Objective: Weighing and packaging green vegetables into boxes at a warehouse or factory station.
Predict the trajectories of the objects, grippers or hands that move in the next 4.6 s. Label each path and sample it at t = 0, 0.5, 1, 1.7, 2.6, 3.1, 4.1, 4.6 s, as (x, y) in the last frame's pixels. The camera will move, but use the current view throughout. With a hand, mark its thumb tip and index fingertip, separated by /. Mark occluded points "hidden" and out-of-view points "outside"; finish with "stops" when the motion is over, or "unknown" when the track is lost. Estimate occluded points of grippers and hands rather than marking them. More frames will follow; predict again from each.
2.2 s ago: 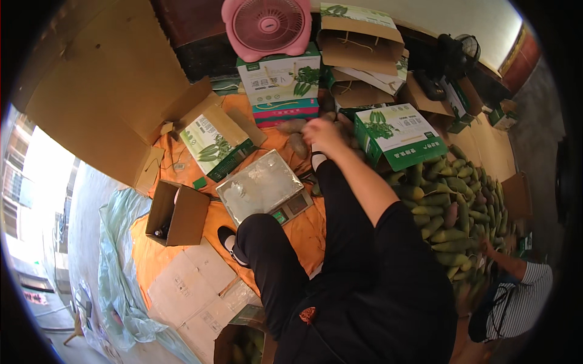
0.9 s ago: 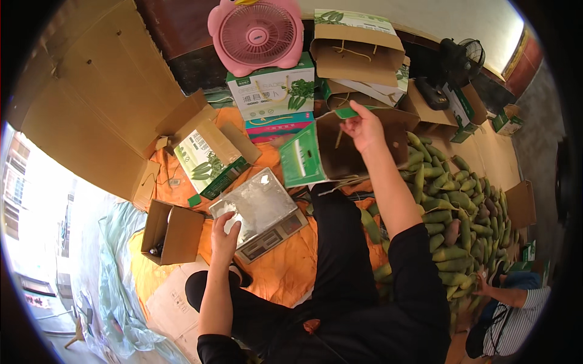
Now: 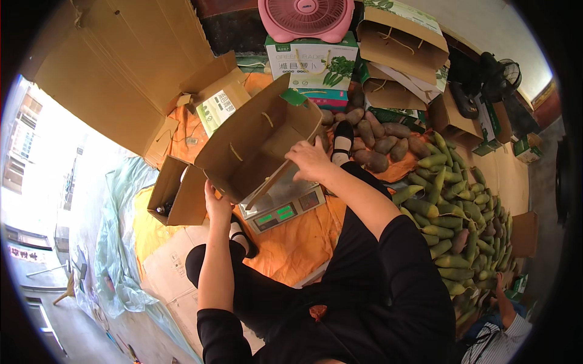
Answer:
green and white cardboard gift box: (260, 146) (258, 146) (263, 169) (266, 170) (268, 167) (267, 165) (257, 166) (260, 159)
green radish: hidden hidden hidden (381, 211) (364, 238) (348, 220) (292, 157) hidden
left hand: (231, 194)/(212, 180) (248, 197)/(232, 174) (252, 206)/(255, 199) (252, 206)/(255, 199) (255, 207)/(257, 200) (257, 205)/(260, 200) (255, 200)/(260, 194) (254, 202)/(257, 195)
right hand: (293, 178)/(290, 161) (278, 172)/(273, 173) (305, 156)/(301, 151) (372, 221)/(372, 218) (356, 212)/(363, 200) (359, 210)/(358, 215) (288, 133)/(289, 142) (257, 172)/(254, 166)

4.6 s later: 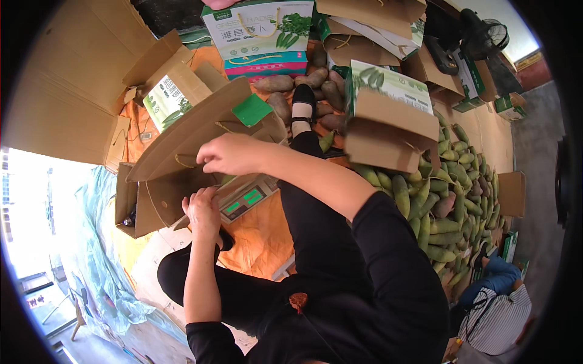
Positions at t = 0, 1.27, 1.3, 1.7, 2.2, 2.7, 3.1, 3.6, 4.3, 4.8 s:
green and white cardboard gift box: (208, 153) (213, 158) (214, 158) (213, 156) (208, 159) (204, 165) (210, 157) (215, 157) (216, 154) (210, 155)
green radish: (326, 141) (328, 148) (330, 147) (339, 155) (363, 144) (226, 130) (197, 172) (228, 170) stops
left hand: (214, 198)/(216, 189) (216, 206)/(218, 197) (216, 206)/(218, 197) (213, 204)/(213, 194) (209, 217)/(209, 206) (212, 211)/(212, 207) (207, 209)/(208, 206) (205, 204)/(208, 201) (202, 204)/(204, 197) (207, 212)/(209, 206)
right hand: (207, 169)/(204, 161) (333, 136)/(337, 128) (334, 135)/(338, 127) (356, 144)/(354, 138) (386, 124)/(388, 127) (209, 88)/(203, 93) (195, 144)/(191, 144) (368, 156)/(367, 157) (402, 218)/(402, 222) (405, 201)/(408, 206)

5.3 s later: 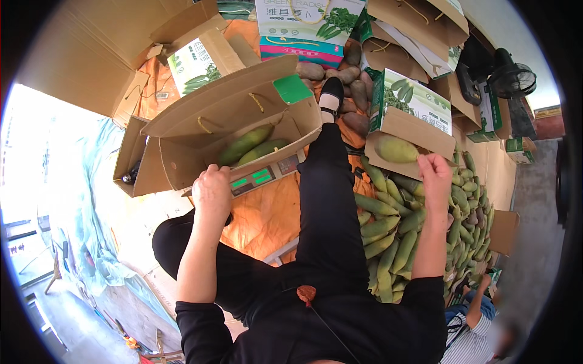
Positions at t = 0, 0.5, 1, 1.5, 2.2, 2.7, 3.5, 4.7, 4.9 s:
green and white cardboard gift box: (233, 127) (231, 131) (233, 122) (239, 127) (227, 128) (230, 127) (230, 128) (243, 122) (248, 118)
green radish: (397, 150) (280, 115) (260, 122) stops
green radish: (379, 227) (379, 227) (379, 227) (379, 227) (370, 228) (378, 204) (226, 130) (217, 141) (217, 141)
green radish: (380, 245) (380, 245) (380, 245) (380, 245) (380, 245) (380, 245) hidden (368, 250) (374, 251)
left hand: (221, 182)/(223, 180) (221, 184)/(222, 181) (222, 179)/(222, 176) (223, 175)/(222, 167) (219, 182)/(217, 176) (235, 182)/(233, 179) (253, 183)/(242, 181) (235, 170)/(228, 171) (240, 169)/(235, 168)
right hand: (421, 156)/(421, 163) (300, 89)/(301, 99) (346, 110)/(341, 113) (397, 208)/(396, 210) (382, 217)/(385, 219) (385, 203)/(394, 193) (233, 126)/(242, 104) (382, 231)/(385, 229) (391, 234)/(394, 231)

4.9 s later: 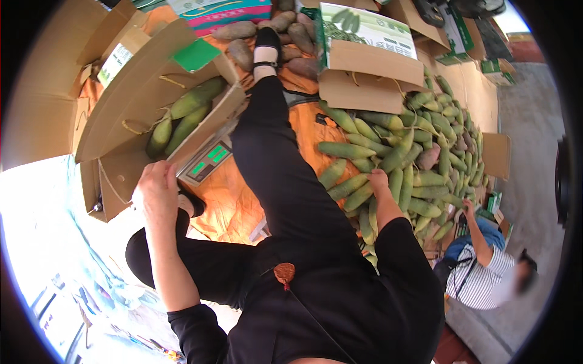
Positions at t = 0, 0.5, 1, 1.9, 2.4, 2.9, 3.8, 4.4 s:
green and white cardboard gift box: (162, 109) (146, 121) (154, 124) (146, 123) (155, 117) (155, 117) (148, 122) (146, 126)
green radish: (359, 196) (356, 191) (347, 96) (202, 115) stops
green radish: (345, 150) (345, 150) (345, 150) (345, 150) (345, 150) (338, 151) (332, 142) (255, 59)
left hand: (172, 165)/(167, 166) (194, 174)/(183, 177) (206, 188)/(189, 192) (190, 182)/(178, 186) (182, 174)/(173, 176) (177, 171)/(170, 174) (192, 174)/(179, 178) (192, 175)/(180, 178)
right hand: (371, 174)/(374, 171) (362, 169)/(360, 163) (379, 82)/(379, 73) (161, 98)/(159, 95) (343, 126)/(342, 126) (363, 156)/(370, 149) (345, 136)/(348, 134) (349, 45)/(344, 44)

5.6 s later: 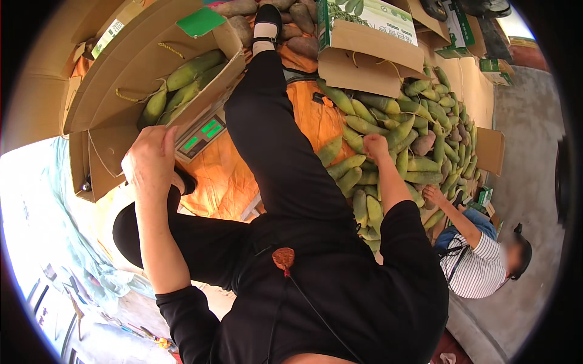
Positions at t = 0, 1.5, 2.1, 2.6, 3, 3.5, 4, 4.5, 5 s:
green and white cardboard gift box: (155, 86) (146, 86) (143, 84) (140, 92) (144, 90) (146, 93) (155, 84) (170, 72) (161, 76)
green radish: (346, 167) (345, 149) outside (140, 110) (164, 106) stops
green radish: (329, 150) hidden hidden hidden hidden (321, 132) (320, 135) (326, 131) (326, 131)
left hand: (172, 128)/(165, 132) (160, 141)/(153, 155) (158, 137)/(150, 153) (156, 136)/(150, 154) (153, 133)/(146, 145) (153, 130)/(147, 134) (148, 131)/(142, 131) (160, 122)/(152, 121) (143, 138)/(137, 135)
right hand: (364, 137)/(363, 138) (357, 120)/(357, 132) unknown

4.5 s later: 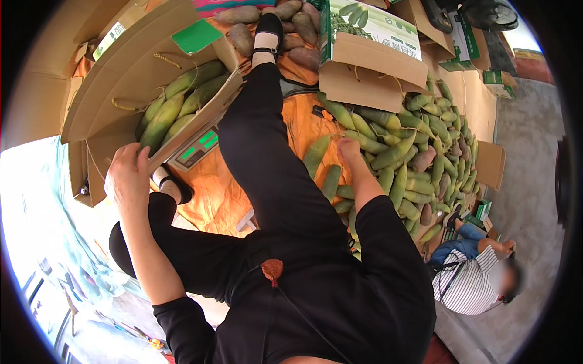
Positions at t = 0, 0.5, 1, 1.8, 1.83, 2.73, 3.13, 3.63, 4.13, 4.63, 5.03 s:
green and white cardboard gift box: (153, 98) (144, 102) (142, 101) (133, 109) (131, 109) (124, 114) (124, 117) (126, 116) (127, 116) (127, 116) (131, 109)
green radish: (394, 152) (394, 152) (376, 150) (372, 148) (369, 149) (156, 79) (169, 113) (181, 104) stops
left hand: (145, 149)/(138, 147) (131, 164)/(125, 161) (125, 160)/(120, 158) (130, 151)/(127, 151) (130, 151)/(127, 151) (135, 157)/(133, 159) (130, 158)/(128, 159) (132, 156)/(129, 153) (102, 153)/(88, 143) (70, 185)/(62, 180) (98, 172)/(95, 167)
right hand: (341, 144)/(338, 144) (314, 135)/(313, 130) (389, 127)/(407, 127) (388, 124)/(383, 127) (384, 125)/(379, 129) outside/(174, 4) (134, 72)/(135, 66) (203, 7)/(203, 9) (216, 32)/(217, 35) (213, 35)/(214, 40) (206, 37)/(211, 41)

